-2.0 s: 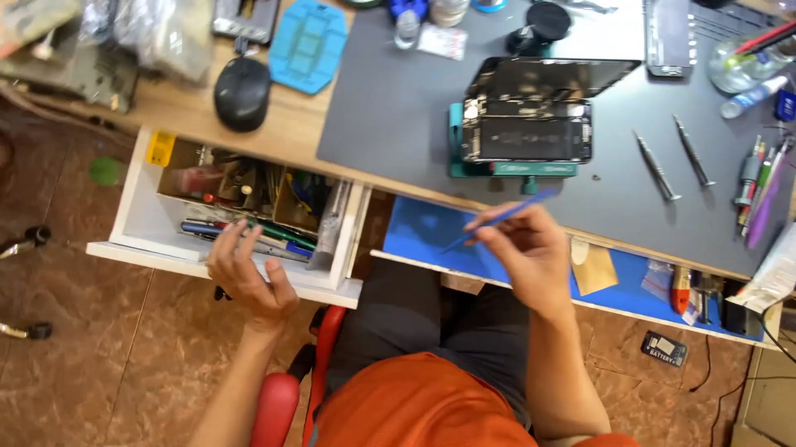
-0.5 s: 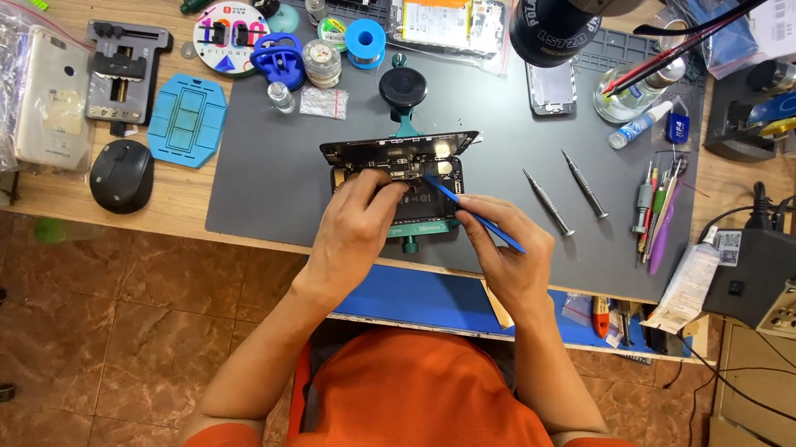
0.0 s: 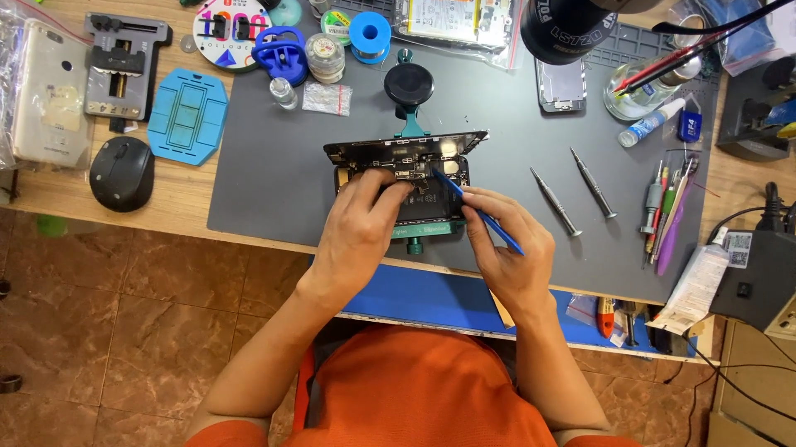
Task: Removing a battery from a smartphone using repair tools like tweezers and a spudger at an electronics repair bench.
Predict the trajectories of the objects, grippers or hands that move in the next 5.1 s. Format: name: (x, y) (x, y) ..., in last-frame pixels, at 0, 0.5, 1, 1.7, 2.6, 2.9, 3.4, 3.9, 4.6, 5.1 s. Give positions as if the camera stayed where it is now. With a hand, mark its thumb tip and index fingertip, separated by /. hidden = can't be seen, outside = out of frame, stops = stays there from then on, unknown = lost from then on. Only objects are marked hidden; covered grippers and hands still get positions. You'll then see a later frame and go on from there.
blue plastic spudger: (480, 214) (469, 214) (468, 210) (476, 203) (467, 214) (440, 187) (442, 191) (448, 200) (477, 214) (479, 214)
right hand: (465, 206)/(463, 195) (457, 207)/(453, 196) (458, 207)/(453, 197) (463, 198)/(460, 187) (458, 201)/(453, 185) (438, 176)/(432, 177) (436, 185)/(430, 181) (443, 191)/(434, 181) (457, 206)/(451, 196) (464, 204)/(451, 198)

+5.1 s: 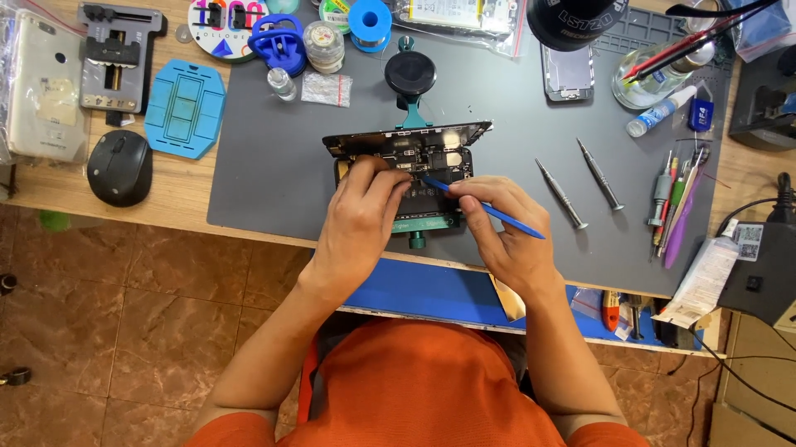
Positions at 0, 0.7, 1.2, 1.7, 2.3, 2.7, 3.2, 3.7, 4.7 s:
blue plastic spudger: (484, 207) (491, 145) (489, 140) (493, 140) (492, 136) (499, 133) (453, 222) (395, 211) (377, 226)
left hand: (404, 181)/(405, 177) (332, 164)/(326, 118) (329, 153)/(335, 130) (327, 153)/(334, 131) (329, 156)/(335, 134) stops
right hand: (468, 197)/(454, 191) (472, 140)/(471, 125) (478, 138)/(474, 137) (477, 136)/(475, 144) (478, 135)/(475, 139) (480, 131)/(476, 132) (417, 216)/(418, 198) (379, 204)/(371, 193) (366, 221)/(357, 210)

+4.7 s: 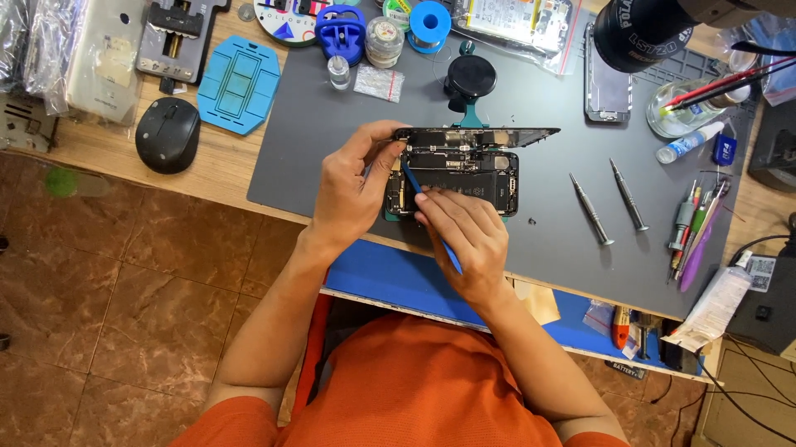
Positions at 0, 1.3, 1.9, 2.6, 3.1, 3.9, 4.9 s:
blue plastic spudger: (432, 216) (438, 214) (431, 218) (445, 212) (435, 208) (409, 215) (413, 217)
right hand: (420, 210)/(415, 198) (424, 207)/(420, 194) (417, 210)/(412, 198) (425, 200)/(425, 189) (414, 194)/(418, 189) (396, 207)/(400, 193) (399, 204)/(405, 196)

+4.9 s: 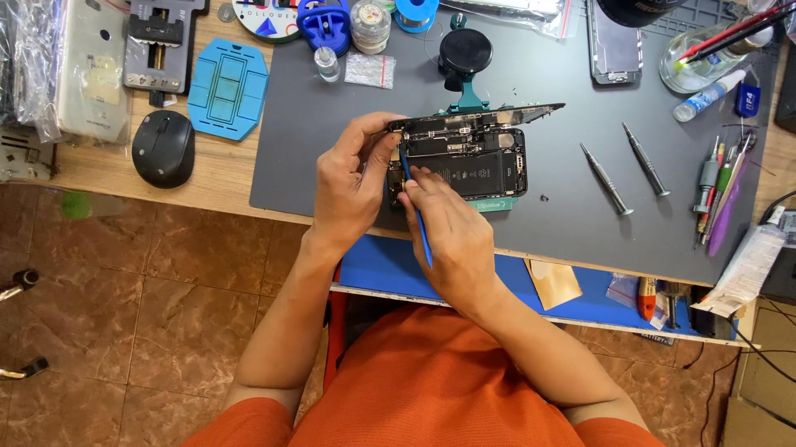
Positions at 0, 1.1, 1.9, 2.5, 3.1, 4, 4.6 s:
blue plastic spudger: (417, 209) (420, 209) (416, 208) (639, 170) (657, 192) (707, 200) (699, 194)
black phone display assembly: (474, 120) (474, 120) (472, 121) (472, 112) (557, 195) (621, 157) (612, 153)
left hand: (388, 137)/(398, 118) (389, 137)/(399, 118) (389, 136)/(398, 117) (384, 130)/(393, 113) (477, 191)/(491, 171) (392, 140)/(406, 134) (403, 140)/(408, 137)
right hand: (401, 197)/(406, 188) (406, 193)/(408, 180) (408, 201)/(407, 185) (598, 175)/(598, 142) (607, 198)/(610, 194) (677, 187)/(678, 195) (669, 182)/(670, 188)

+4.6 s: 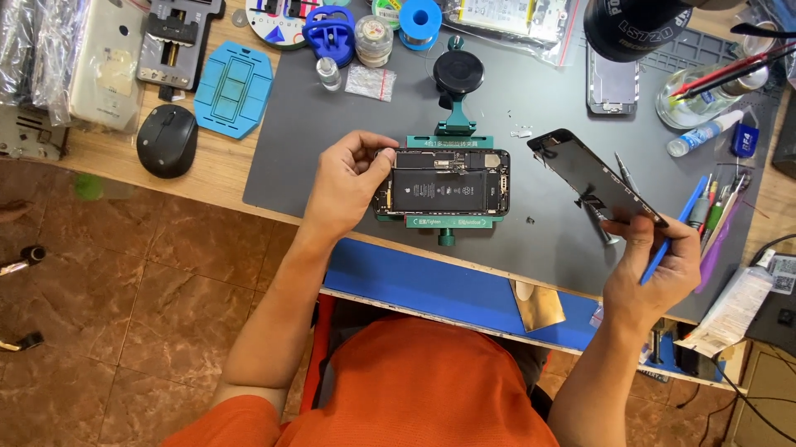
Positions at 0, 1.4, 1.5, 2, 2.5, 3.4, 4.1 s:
blue plastic spudger: (674, 230) (650, 256) (653, 252) (660, 233) (659, 238) (657, 225) (641, 218)
black phone display assembly: (595, 181) (593, 206) (594, 209) (600, 202) stops
left hand: (391, 152)/(396, 149) (604, 258)/(605, 198) (607, 256)/(605, 196) (615, 249)/(611, 192) (611, 251)/(609, 198) (612, 246)/(611, 190) (614, 254)/(610, 197)
right hand: (646, 215)/(648, 221) (606, 257)/(613, 239) (605, 256)/(612, 236) (612, 247)/(622, 232) (615, 253)/(618, 232) (616, 243)/(622, 228) (601, 246)/(611, 231)

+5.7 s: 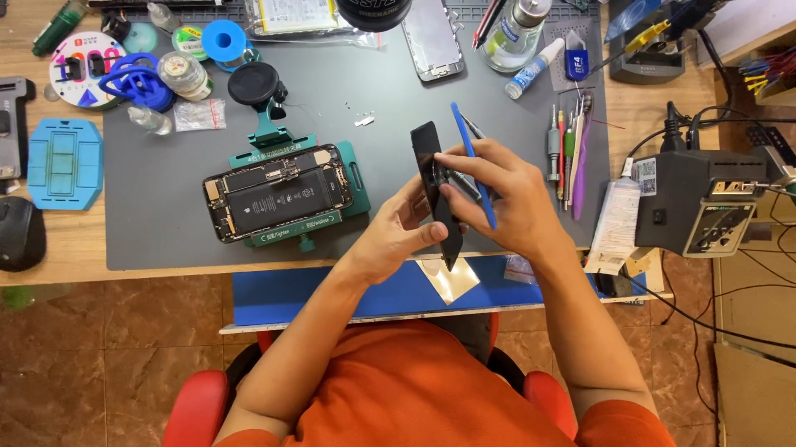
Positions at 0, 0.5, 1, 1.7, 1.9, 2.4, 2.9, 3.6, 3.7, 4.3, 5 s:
blue plastic spudger: (474, 165) (476, 172) (473, 173) (506, 152) (534, 130) (508, 136) (489, 142) (476, 166) (475, 165) (540, 119) (509, 123)
black phone display assembly: (437, 195) (442, 208) (445, 210) (450, 220) (439, 213) (415, 202) (401, 215) (397, 214) (398, 214) (403, 213) (446, 139)
small clear suction cup with teal tab: (448, 178) (446, 185) (449, 188) (474, 168) (511, 140) hidden hidden hidden hidden hidden (523, 134)
small clear suction cup with teal tab: hidden hidden hidden hidden hidden (442, 173) (452, 177) (446, 178) (446, 177) (493, 125) (493, 125)
left hand: (451, 231)/(448, 166) (458, 254)/(430, 146) (458, 253)/(435, 153) (462, 266)/(449, 155) (443, 250)/(431, 154) (397, 218)/(420, 173) (388, 235)/(406, 184) (387, 233)/(406, 188) (387, 233)/(406, 188) (404, 232)/(408, 179) (419, 201)/(385, 156)
right hand: (443, 186)/(440, 161) (443, 194)/(436, 171) (447, 194)/(449, 184) (465, 177)/(474, 157) (489, 140)/(506, 121) (469, 160)/(478, 135) (455, 159)/(459, 138) (454, 175)/(453, 169) (451, 175)/(451, 169) (542, 125)/(531, 104) (488, 166)/(487, 142)

